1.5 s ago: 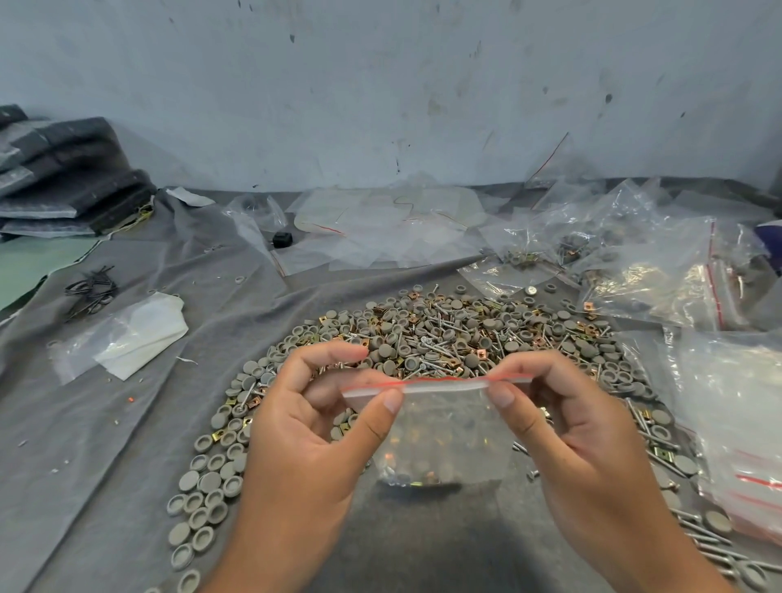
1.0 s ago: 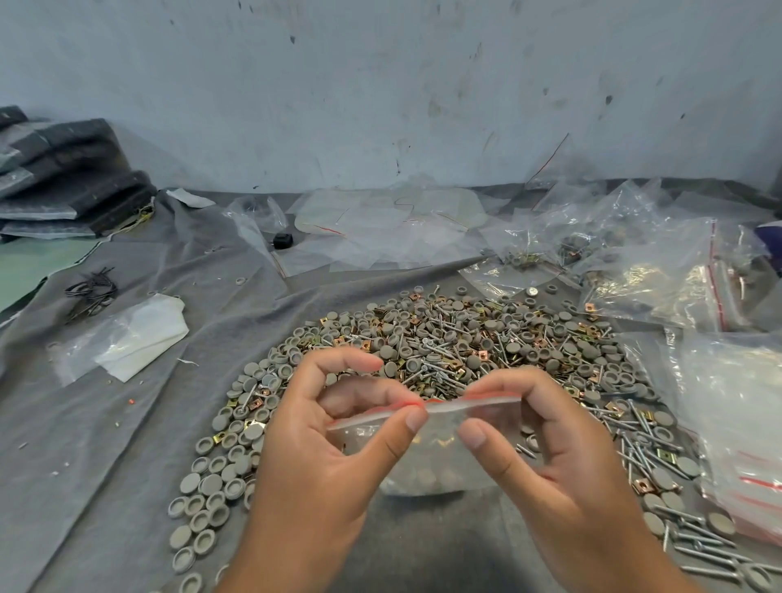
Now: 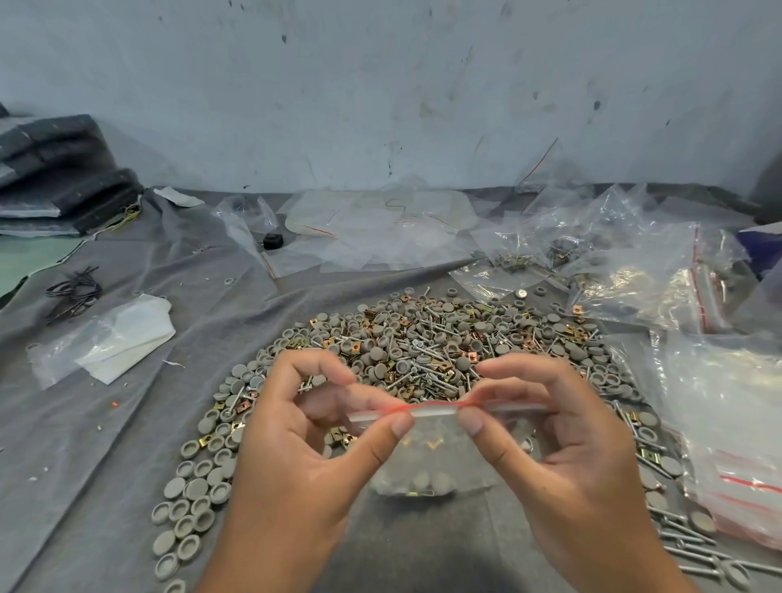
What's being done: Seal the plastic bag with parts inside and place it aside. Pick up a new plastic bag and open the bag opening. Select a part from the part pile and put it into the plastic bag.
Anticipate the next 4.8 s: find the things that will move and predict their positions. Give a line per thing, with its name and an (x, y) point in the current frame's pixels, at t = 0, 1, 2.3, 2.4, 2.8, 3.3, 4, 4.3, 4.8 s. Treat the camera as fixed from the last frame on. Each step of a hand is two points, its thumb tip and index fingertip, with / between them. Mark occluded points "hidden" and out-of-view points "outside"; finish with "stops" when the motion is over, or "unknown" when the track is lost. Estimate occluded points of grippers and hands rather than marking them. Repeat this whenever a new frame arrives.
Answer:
clear zip bag with red seal: (434, 449) (557, 255) (651, 275) stops
clear zip bag with red seal: hidden hidden (506, 396) (458, 432) (426, 416) (398, 437) (414, 422) (419, 429) (415, 432)
left hand: (418, 429)/(349, 381) (366, 387)/(338, 324) (469, 453)/(474, 417) (450, 433)/(460, 414) (439, 456)/(446, 404) (346, 404)/(369, 409) (446, 471)/(429, 413) (465, 475)/(440, 415) (469, 477)/(440, 421)
right hand: (464, 415)/(482, 361) (596, 180)/(611, 171) (509, 349)/(473, 353) (463, 364)/(432, 379) (393, 444)/(411, 415) (397, 486)/(392, 430) (509, 418)/(504, 404) (510, 411)/(516, 411) (440, 456)/(431, 442)

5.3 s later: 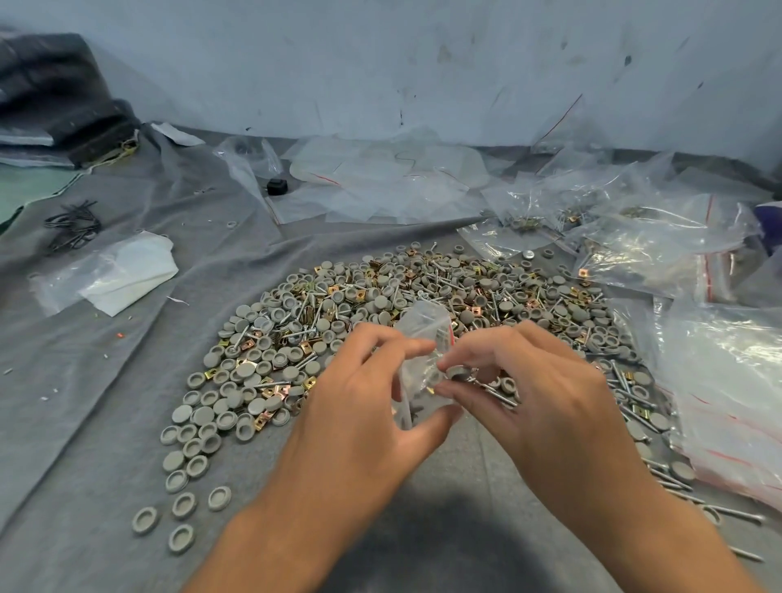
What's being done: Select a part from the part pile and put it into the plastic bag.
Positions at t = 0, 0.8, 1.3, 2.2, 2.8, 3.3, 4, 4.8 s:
clear zip bag with red seal: (422, 361) (390, 373) (395, 375) (415, 365) (403, 378) (409, 378) (383, 343) (410, 387)
gray plastic cap: hidden hidden hidden hidden (540, 417) (500, 370) hidden hidden
silver screw: (534, 427) (534, 427) (534, 427) (534, 427) (534, 427) (534, 427) (494, 416) (446, 402)
left hand: (465, 416)/(443, 347) (408, 397)/(392, 331) (415, 387)/(412, 350) (446, 415)/(438, 350) (441, 413)/(435, 343) (445, 422)/(439, 336) (400, 362)/(401, 298) (457, 427)/(441, 340)
right hand: (441, 387)/(449, 357) (508, 394)/(495, 374) (521, 408)/(509, 391) (477, 362)/(477, 342) (530, 406)/(525, 398) (497, 373)/(508, 368) (511, 430)/(515, 417) (456, 414)/(458, 408)

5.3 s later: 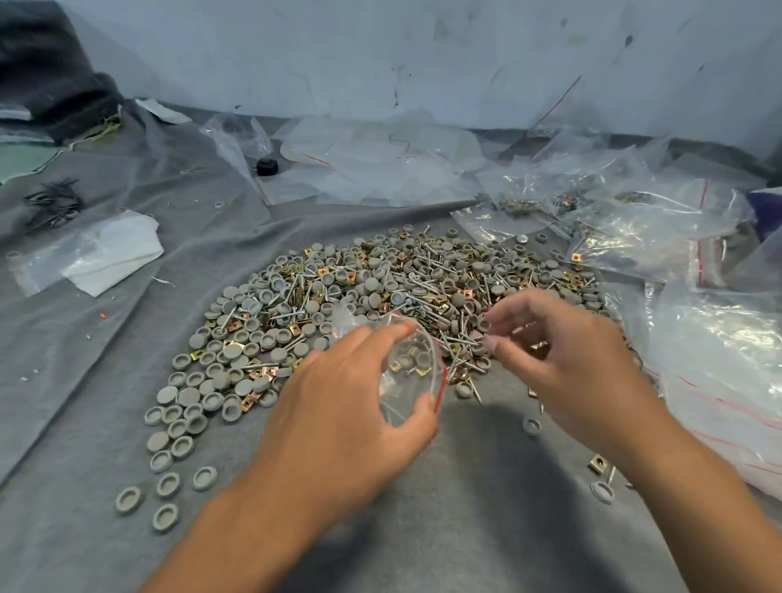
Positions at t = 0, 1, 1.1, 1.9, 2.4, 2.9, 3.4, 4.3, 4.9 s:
clear zip bag with red seal: (403, 364) (398, 365) (397, 365) (401, 367) (403, 367) (397, 365) (398, 364) (350, 313) (383, 338)
left hand: (444, 401)/(429, 315) (440, 399)/(421, 309) (439, 396)/(420, 310) (440, 398)/(422, 318) (438, 399)/(421, 317) (434, 396)/(416, 311) (436, 398)/(419, 309) (380, 335)/(366, 254) (414, 365)/(399, 285)
right hand: (478, 343)/(482, 327) (477, 382)/(490, 383) (483, 384)/(487, 384) (433, 385)/(436, 373) (466, 385)/(454, 362) (465, 366)/(477, 369) (489, 337)/(485, 345) (471, 389)/(478, 373) (484, 391)/(491, 388)

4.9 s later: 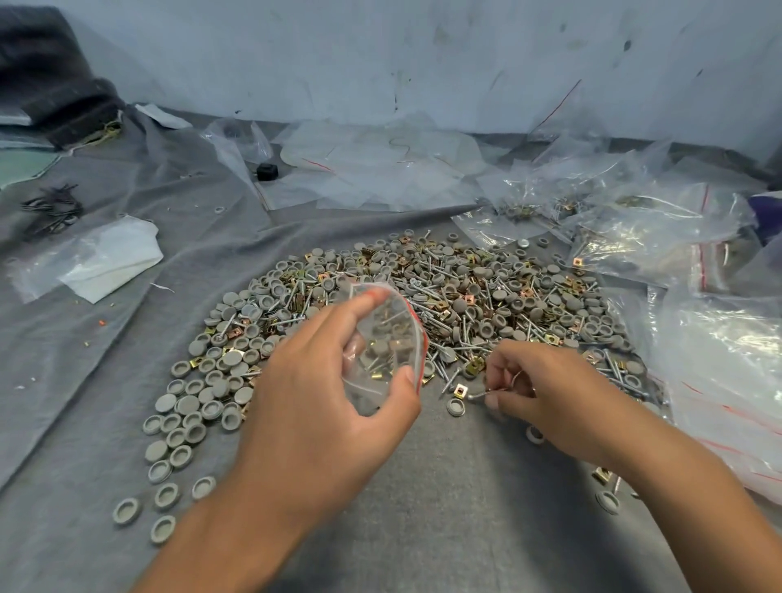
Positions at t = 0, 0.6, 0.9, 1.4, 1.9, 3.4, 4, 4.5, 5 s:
clear zip bag with red seal: (385, 346) (393, 349) (395, 350) (395, 350) (396, 354) (353, 328) (328, 323) (331, 322) (369, 351)
square copper clip nut: (382, 402) (382, 402) (382, 402) (382, 402) (382, 402) (382, 402) (382, 402) (379, 365) (377, 328)
left hand: (416, 374)/(401, 292) (426, 382)/(410, 297) (426, 388)/(413, 299) (424, 383)/(409, 299) (426, 385)/(411, 303) (390, 359)/(375, 281) (355, 339)/(339, 267) (357, 337)/(342, 269) (402, 376)/(387, 298)
right hand: (486, 398)/(493, 394) (487, 376)/(502, 364) (490, 378)/(486, 372) (501, 366)/(496, 357) (474, 354)/(479, 356) (454, 397)/(449, 374) (447, 405)/(441, 394) (369, 402)/(367, 394) (391, 329)/(389, 314)

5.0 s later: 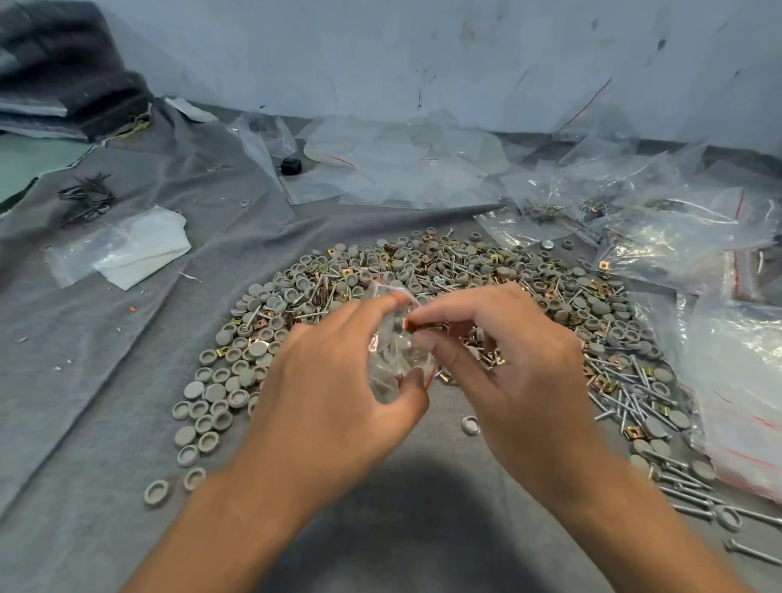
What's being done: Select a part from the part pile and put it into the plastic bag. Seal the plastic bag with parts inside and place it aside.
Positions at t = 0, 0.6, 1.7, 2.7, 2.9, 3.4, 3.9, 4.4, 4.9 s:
clear zip bag with red seal: (398, 346) (401, 341) (381, 325) (400, 340) (404, 343) (438, 362) (440, 369) (437, 375) (441, 387)
left hand: (432, 373)/(417, 295) (439, 368)/(424, 296) (418, 349)/(399, 271) (441, 353)/(435, 288) (410, 331)/(428, 287) (396, 310)/(405, 305) (409, 305)/(404, 296) (407, 314)/(367, 287) (458, 346)/(405, 275)
right hand: (424, 326)/(422, 310) (464, 315)/(463, 306) (439, 365)/(434, 353) (443, 369)/(435, 341) (417, 403)/(433, 371) (539, 315)/(541, 284) (575, 306)/(591, 271) (517, 329)/(552, 274) (515, 336)/(543, 288)

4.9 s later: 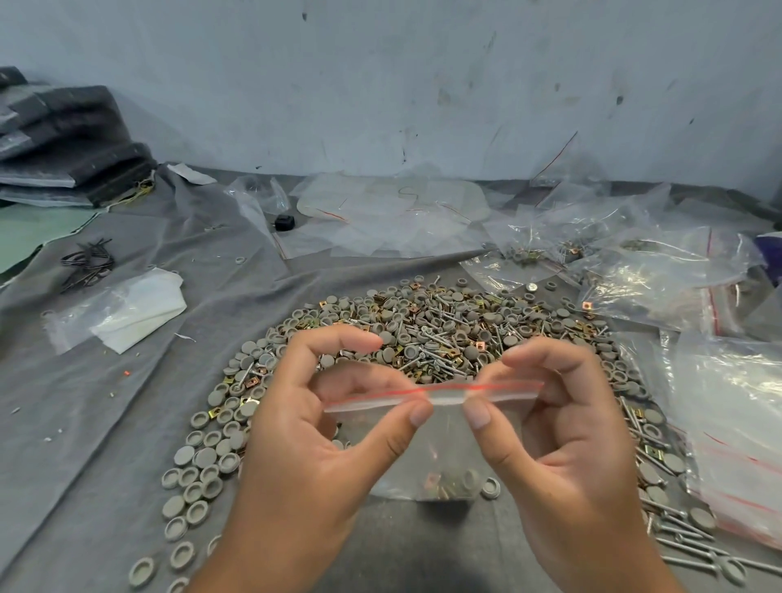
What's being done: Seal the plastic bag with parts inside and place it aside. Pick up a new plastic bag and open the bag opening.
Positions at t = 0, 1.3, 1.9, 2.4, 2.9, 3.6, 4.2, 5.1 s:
clear zip bag with red seal: (430, 443) (437, 445) (431, 429) (435, 432) (438, 438) (671, 278) (671, 278) hidden
clear zip bag with red seal: hidden hidden hidden hidden hidden (773, 433) outside (475, 385)
left hand: (431, 413)/(379, 347) (432, 421)/(345, 376) (407, 407)/(365, 339) (384, 397)/(380, 386) (407, 400)/(360, 360) (407, 392)/(391, 343) (471, 412)/(462, 388) (480, 445)/(454, 407)
right hand: (483, 402)/(508, 353) (483, 408)/(527, 352) (518, 373)/(500, 328) (517, 374)/(519, 376) (490, 392)/(510, 359) (693, 374)/(712, 357) (775, 384)/(781, 354) (472, 419)/(483, 398)

